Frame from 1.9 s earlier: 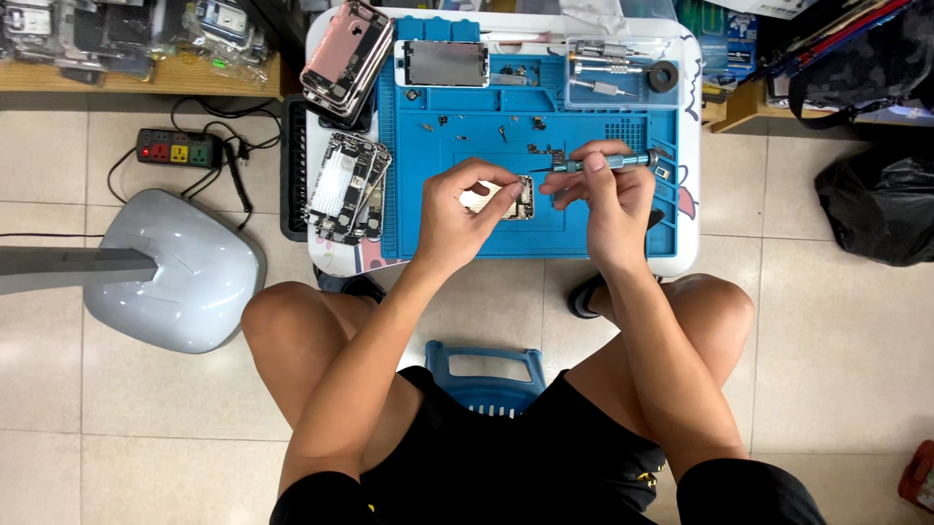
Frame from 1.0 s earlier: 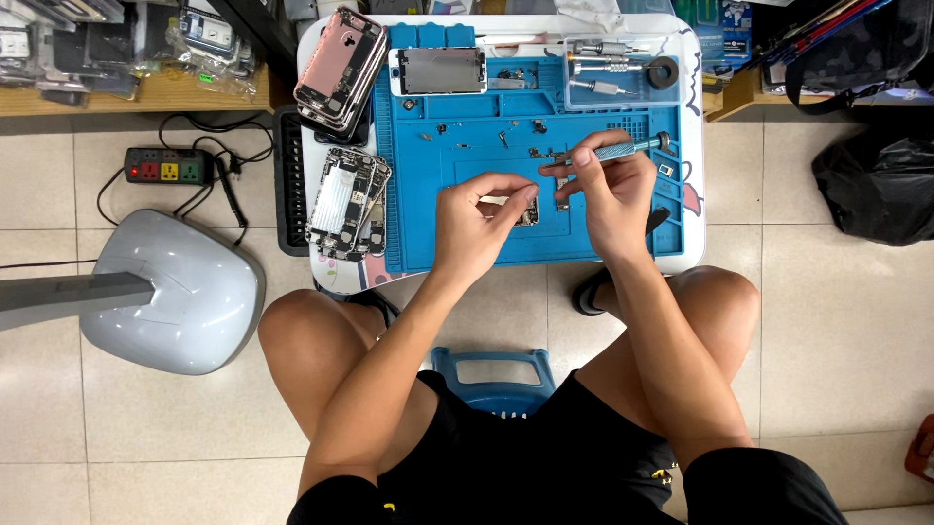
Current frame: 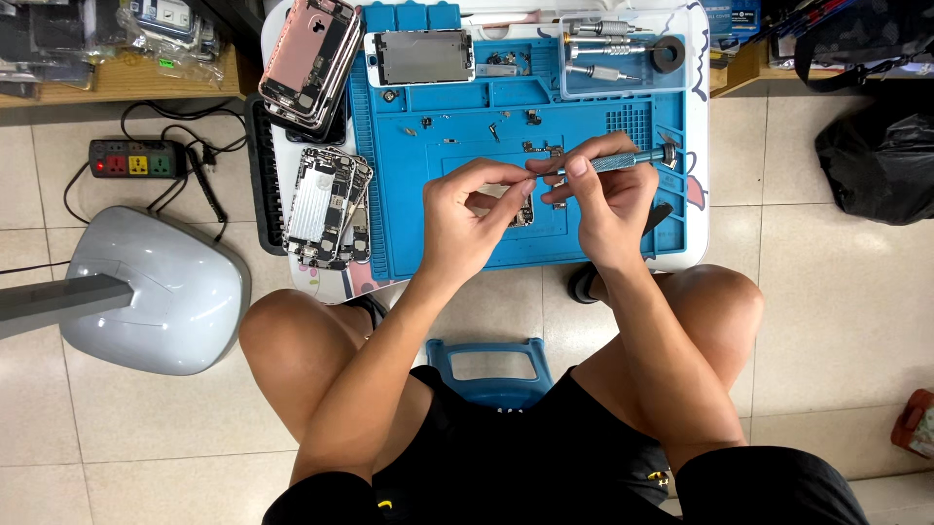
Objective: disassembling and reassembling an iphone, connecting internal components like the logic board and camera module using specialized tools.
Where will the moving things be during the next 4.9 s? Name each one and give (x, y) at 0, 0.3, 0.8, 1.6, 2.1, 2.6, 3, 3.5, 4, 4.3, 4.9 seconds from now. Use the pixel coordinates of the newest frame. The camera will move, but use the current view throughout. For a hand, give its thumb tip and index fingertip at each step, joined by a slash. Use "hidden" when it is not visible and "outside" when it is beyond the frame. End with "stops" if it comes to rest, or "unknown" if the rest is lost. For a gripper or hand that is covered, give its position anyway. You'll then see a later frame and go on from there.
blue precision screwdriver: (613, 162) (611, 164) (610, 161) (609, 161) (610, 161) (631, 150) (633, 157) (593, 179) (529, 193) (520, 193) (510, 196)
left hand: (530, 182)/(533, 176) (530, 184)/(533, 177) (531, 185)/(534, 179) (530, 183)/(536, 179) (531, 183)/(534, 177) (528, 205)/(520, 164) (486, 231)/(488, 167) (470, 229)/(482, 183) (463, 211)/(479, 182) (462, 201)/(476, 190) (467, 197)/(475, 196)
right hand: (572, 158)/(566, 167) (568, 159)/(564, 169) (567, 158)/(565, 167) (566, 156)/(564, 166) (567, 156)/(564, 166) (598, 144)/(589, 154) (626, 148)/(602, 157) (566, 173)/(561, 181) (502, 196)/(510, 193) (503, 190)/(506, 198) (490, 197)/(500, 198)

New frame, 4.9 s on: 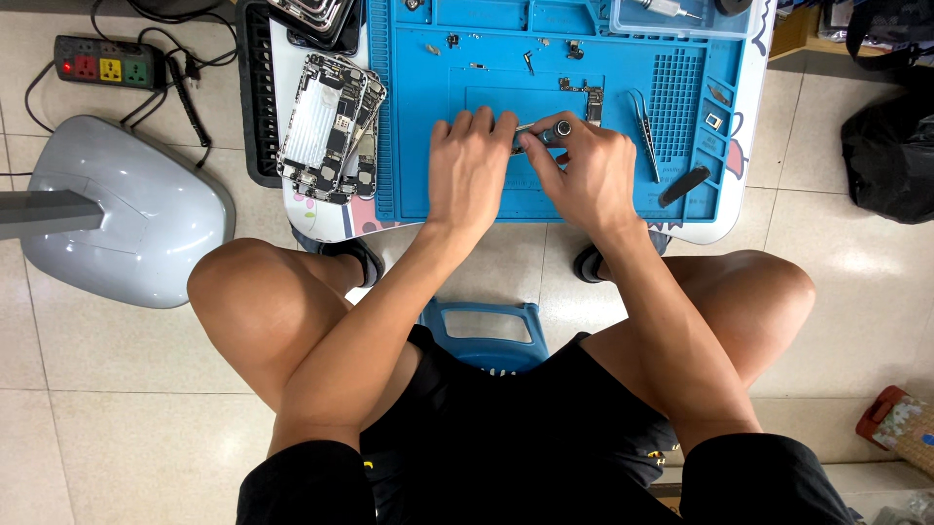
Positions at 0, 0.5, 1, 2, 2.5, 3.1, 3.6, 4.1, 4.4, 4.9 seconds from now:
blue precision screwdriver: (549, 134) (547, 133) (544, 135) (543, 132) (536, 134) (520, 135) hidden hidden hidden hidden
right hand: (526, 133)/(536, 136) (522, 131)/(536, 132) (520, 131)/(535, 135) (522, 132)/(536, 125) (537, 132)/(528, 119) (529, 112)/(518, 106) (522, 108)/(516, 98) (524, 114)/(520, 96) (522, 116)/(520, 96) (531, 117)/(518, 101)

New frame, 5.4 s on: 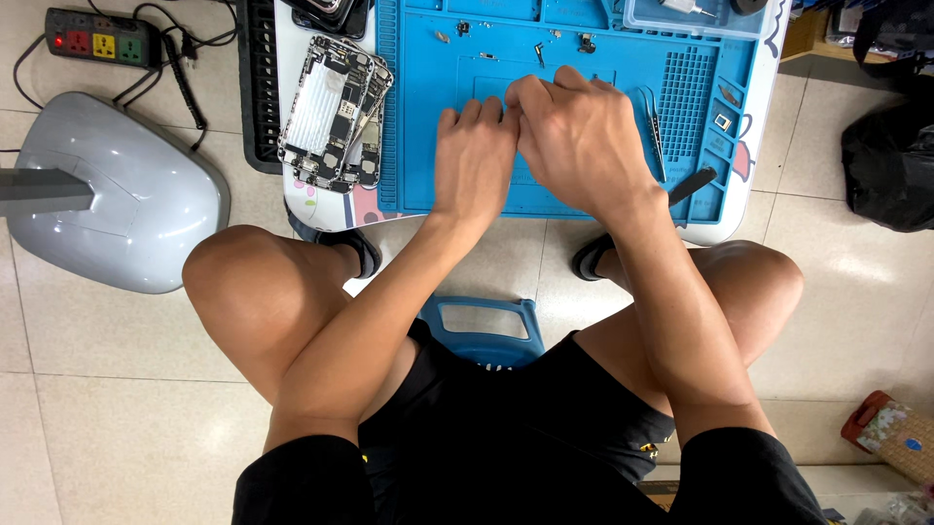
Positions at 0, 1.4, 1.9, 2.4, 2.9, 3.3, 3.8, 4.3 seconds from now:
right hand: (524, 103)/(526, 108) (525, 104)/(524, 92) (533, 108)/(525, 89) (532, 108)/(526, 90) (524, 107)/(531, 100) (524, 98)/(542, 113) (530, 109)/(530, 106) (525, 107)/(520, 99)

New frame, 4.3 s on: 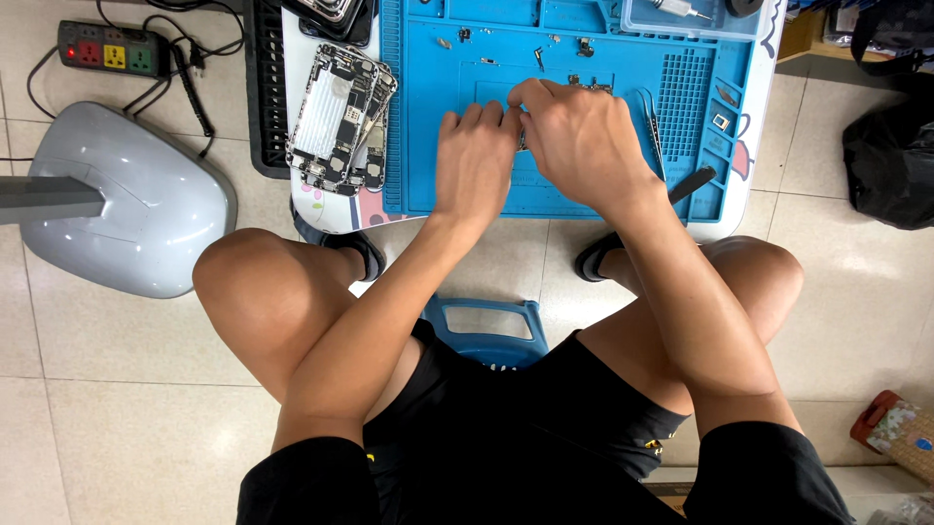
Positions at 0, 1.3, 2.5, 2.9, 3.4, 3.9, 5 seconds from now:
blue precision screwdriver: hidden hidden hidden hidden (540, 126) (605, 125) (732, 106)
left hand: (492, 134)/(508, 130) (493, 132)/(506, 132) (499, 126)/(507, 125) (497, 127)/(507, 125) (494, 131)/(506, 134) (488, 131)/(505, 130) (500, 136)/(506, 111)
right hand: (526, 109)/(521, 102) (542, 122)/(534, 107) (527, 118)/(536, 116) (527, 115)/(539, 119) (533, 115)/(544, 107) (603, 107)/(610, 79) (732, 114)/(730, 85)

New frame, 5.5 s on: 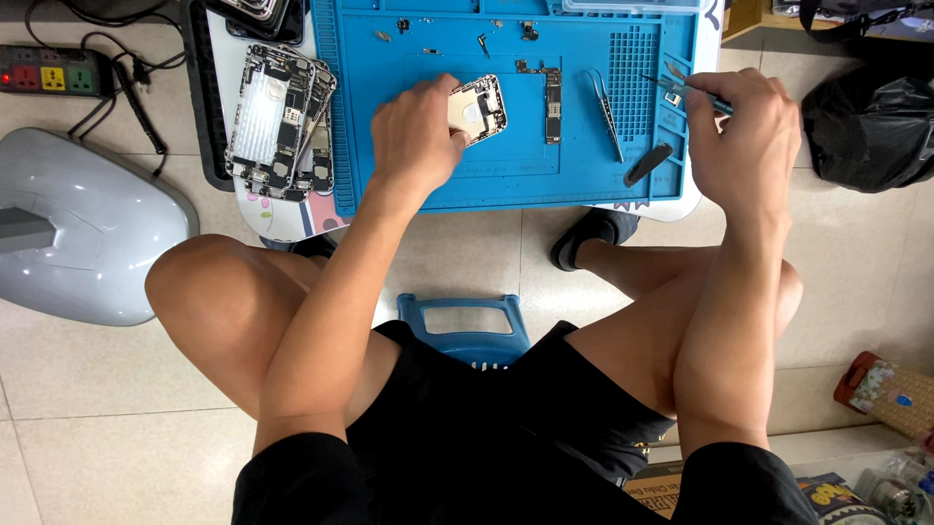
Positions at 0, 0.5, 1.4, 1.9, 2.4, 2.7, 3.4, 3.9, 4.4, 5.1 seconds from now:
blue precision screwdriver: (698, 95) (708, 79) (743, 42) (697, 11) (687, 2) (689, 7) (698, 15) stops
open gold iPhone housing: (464, 114) (461, 122) (467, 133) (473, 160) (434, 148) (415, 147) (421, 149) (428, 148) (408, 112) (428, 146)
left hand: (464, 139)/(454, 96) (452, 147)/(457, 83) (454, 128)/(462, 91) (476, 162)/(456, 88) (438, 152)/(406, 73) (418, 153)/(383, 78) (424, 153)/(392, 85) (457, 146)/(430, 86) (494, 157)/(478, 100) (444, 171)/(412, 73)
right hand: (698, 95)/(688, 83) (719, 87)/(702, 69) (749, 74)/(749, 57) (702, 27)/(702, 26) (690, 15)/(698, 8) (679, 10)/(702, 4) (643, 61)/(640, 44) (550, 140)/(559, 60) (549, 142)/(558, 61) (619, 103)/(634, 104)

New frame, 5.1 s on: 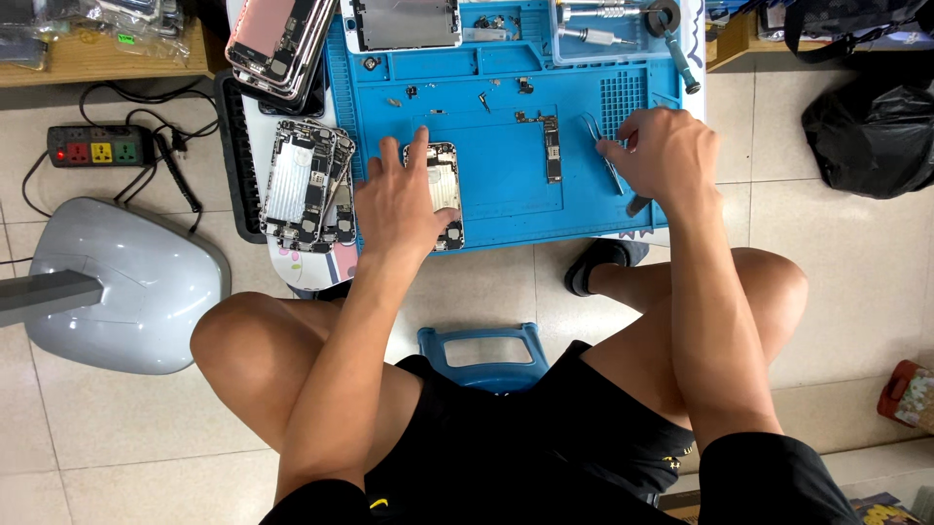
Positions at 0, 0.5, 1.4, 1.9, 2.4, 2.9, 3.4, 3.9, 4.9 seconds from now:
open gold iPhone housing: (438, 195) (436, 194) (461, 203) (486, 202) stops
curved metal tweezers: (603, 152) (603, 132) (551, 106) (546, 101) (544, 101) (544, 92) (543, 92) (542, 90) (578, 147)
tiny metal bracket: (496, 82) (496, 82) (496, 82) (496, 82) (496, 82) (496, 82) (496, 82) (504, 78) (534, 135)
left hand: (453, 215)/(420, 132) (428, 261)/(444, 140) (442, 265)/(473, 168) (474, 267)/(499, 174) (473, 262)/(498, 172) (486, 268)/(489, 163) (510, 252)/(488, 158) (520, 240)/(491, 153) (521, 248)/(492, 157)
right hand: (613, 141)/(627, 141) (611, 145)/(620, 146) (543, 106)/(543, 91) (531, 95)/(531, 84) (530, 97)/(531, 83) (532, 95)/(532, 79) (528, 96)/(528, 80) (531, 92)/(529, 79) (574, 149)/(569, 144)

